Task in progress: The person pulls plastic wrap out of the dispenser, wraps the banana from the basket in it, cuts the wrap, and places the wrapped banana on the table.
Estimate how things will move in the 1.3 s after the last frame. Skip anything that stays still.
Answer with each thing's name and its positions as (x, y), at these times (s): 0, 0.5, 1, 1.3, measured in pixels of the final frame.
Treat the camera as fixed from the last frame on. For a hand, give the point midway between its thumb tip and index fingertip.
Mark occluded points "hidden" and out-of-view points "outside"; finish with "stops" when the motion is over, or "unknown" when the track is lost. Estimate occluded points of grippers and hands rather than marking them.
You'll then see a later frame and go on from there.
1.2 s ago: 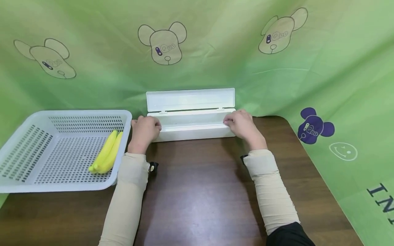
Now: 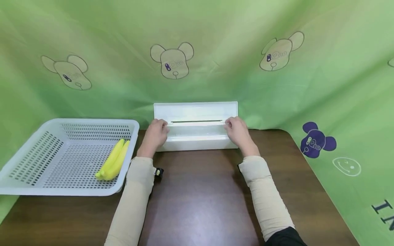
clear plastic wrap sheet: (196, 131) (196, 129) (197, 120) (198, 114)
left hand: (178, 126) (172, 127) (174, 114) (173, 102)
right hand: (236, 125) (238, 124) (243, 113) (246, 103)

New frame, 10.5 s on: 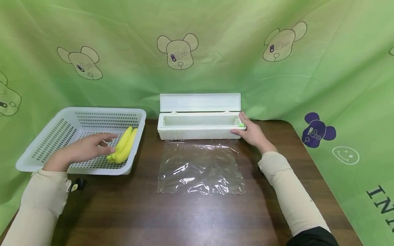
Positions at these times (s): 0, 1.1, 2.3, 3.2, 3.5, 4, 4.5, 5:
bunch of yellow bananas: (124, 146) (115, 141) (119, 130) (116, 124) (116, 122) (120, 121) (130, 122) (145, 124)
left hand: (128, 142) (106, 136) (118, 117) (111, 111) (110, 109) (113, 108) (123, 111) (138, 119)

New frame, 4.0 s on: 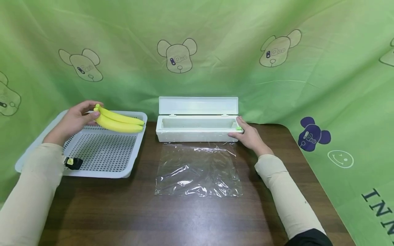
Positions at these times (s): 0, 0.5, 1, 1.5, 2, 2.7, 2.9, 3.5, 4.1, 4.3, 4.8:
bunch of yellow bananas: (119, 122) (129, 123) (144, 126) (159, 130) (173, 130) (198, 138) (206, 142) (209, 145) (206, 153) (205, 157) (203, 160)
left hand: (113, 110) (122, 112) (137, 120) (151, 124) (163, 123) (190, 129) (197, 133) (201, 137) (199, 146) (197, 150) (196, 153)

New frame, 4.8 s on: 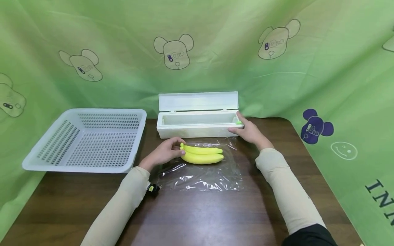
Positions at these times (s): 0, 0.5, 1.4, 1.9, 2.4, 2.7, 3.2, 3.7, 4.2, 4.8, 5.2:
clear plastic wrap sheet: (200, 167) (200, 167) (199, 167) (199, 160) (199, 150) stops
left hand: (196, 149) (189, 149) (174, 187) (174, 179) (176, 155) (179, 149) (180, 147) (176, 160) (174, 162) (174, 157) (181, 145)
right hand: (243, 119) (248, 124) (247, 190) (252, 177) (248, 152) (245, 148) (242, 149) (249, 156) (251, 167) (252, 159) (247, 151)

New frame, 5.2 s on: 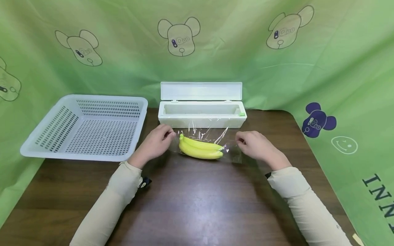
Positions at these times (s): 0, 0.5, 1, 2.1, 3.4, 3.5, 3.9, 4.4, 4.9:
bunch of yellow bananas: (200, 149) (201, 147) (201, 147) (202, 146) (202, 147) (202, 147) (202, 144) (201, 138) (200, 136)
clear plastic wrap sheet: (203, 141) (203, 141) (202, 141) (203, 140) (202, 138) (202, 138) (202, 135) (201, 132) (201, 129)
left hand: (184, 136) (188, 133) (186, 135) (187, 136) (198, 139) (197, 141) (195, 138) (194, 132) (192, 131)
right hand: (250, 143) (248, 146) (248, 141) (245, 147) (225, 146) (226, 146) (225, 141) (228, 134) (231, 130)

